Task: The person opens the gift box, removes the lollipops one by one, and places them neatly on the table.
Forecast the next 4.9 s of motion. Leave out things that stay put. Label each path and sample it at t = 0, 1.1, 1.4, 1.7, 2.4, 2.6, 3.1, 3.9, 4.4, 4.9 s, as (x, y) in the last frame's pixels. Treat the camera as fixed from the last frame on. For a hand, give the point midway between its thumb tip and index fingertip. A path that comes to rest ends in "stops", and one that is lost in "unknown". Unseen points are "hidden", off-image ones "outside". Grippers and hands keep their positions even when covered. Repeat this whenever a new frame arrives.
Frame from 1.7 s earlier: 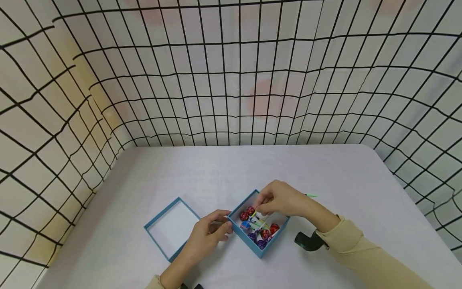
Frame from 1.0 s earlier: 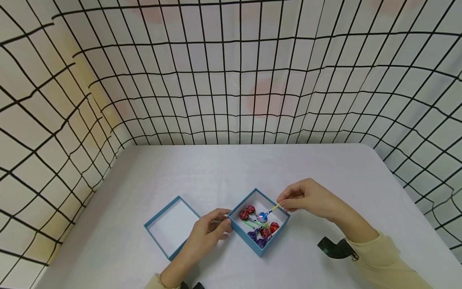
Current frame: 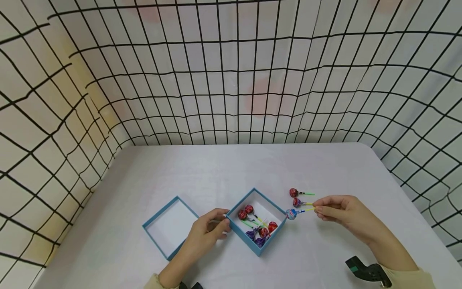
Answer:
right hand: (317, 207) (323, 210) (322, 210) (321, 210) (322, 212) (322, 212) (325, 208) (294, 195) (273, 204) (265, 212)

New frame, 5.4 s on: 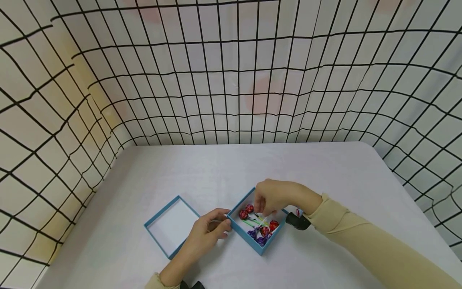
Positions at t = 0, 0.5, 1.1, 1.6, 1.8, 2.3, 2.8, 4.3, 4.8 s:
purple lollipop with white stick: (253, 233) (253, 233) (252, 232) (249, 229) (248, 229) (247, 222) (254, 215) (302, 221) (307, 222)
right hand: (263, 216) (263, 220) (265, 226) (264, 225) (264, 224) (264, 219) (270, 213) (314, 223) (321, 225)

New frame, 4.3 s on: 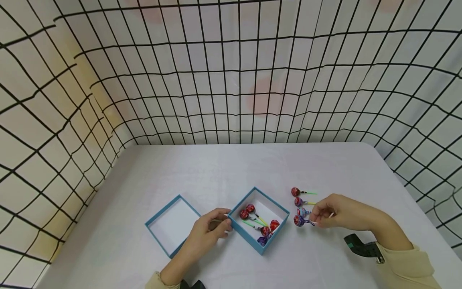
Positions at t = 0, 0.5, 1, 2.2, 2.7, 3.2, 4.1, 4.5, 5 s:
right hand: (315, 223) (321, 225) (322, 225) (323, 221) (322, 215) (313, 207) (266, 208) (262, 213) (258, 217)

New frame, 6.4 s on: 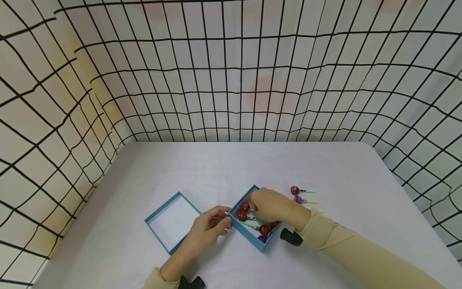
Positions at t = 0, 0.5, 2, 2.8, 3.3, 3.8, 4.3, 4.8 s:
red lollipop with yellow stick: (248, 209) (247, 208) (288, 204) (308, 224) (310, 232) stops
right hand: (261, 214) (260, 212) (298, 208) (318, 226) (321, 233) (322, 234) (323, 231) (324, 227)

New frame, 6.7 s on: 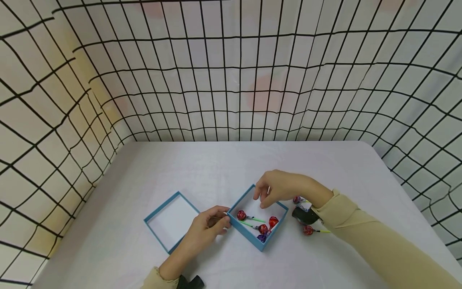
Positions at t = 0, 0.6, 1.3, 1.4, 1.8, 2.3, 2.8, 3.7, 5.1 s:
red lollipop with green stick: (244, 216) (244, 216) (244, 216) (244, 216) (243, 216) (244, 213) (253, 203) (292, 185) (324, 195)
right hand: (262, 204) (254, 213) (254, 220) (254, 220) (254, 218) (256, 213) (263, 204) (300, 188) (331, 196)

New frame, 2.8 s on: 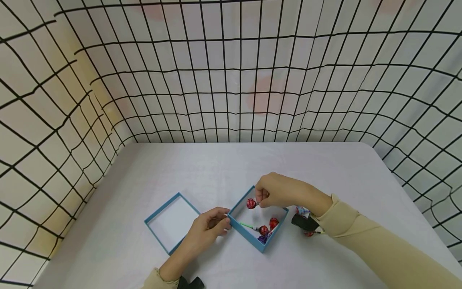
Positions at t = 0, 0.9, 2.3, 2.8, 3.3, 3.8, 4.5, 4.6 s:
red lollipop with green stick: (253, 204) (293, 186) (324, 196) stops
right hand: (264, 205) (301, 190) (332, 197) (332, 198) (332, 197) (325, 189) (294, 193) (288, 196)

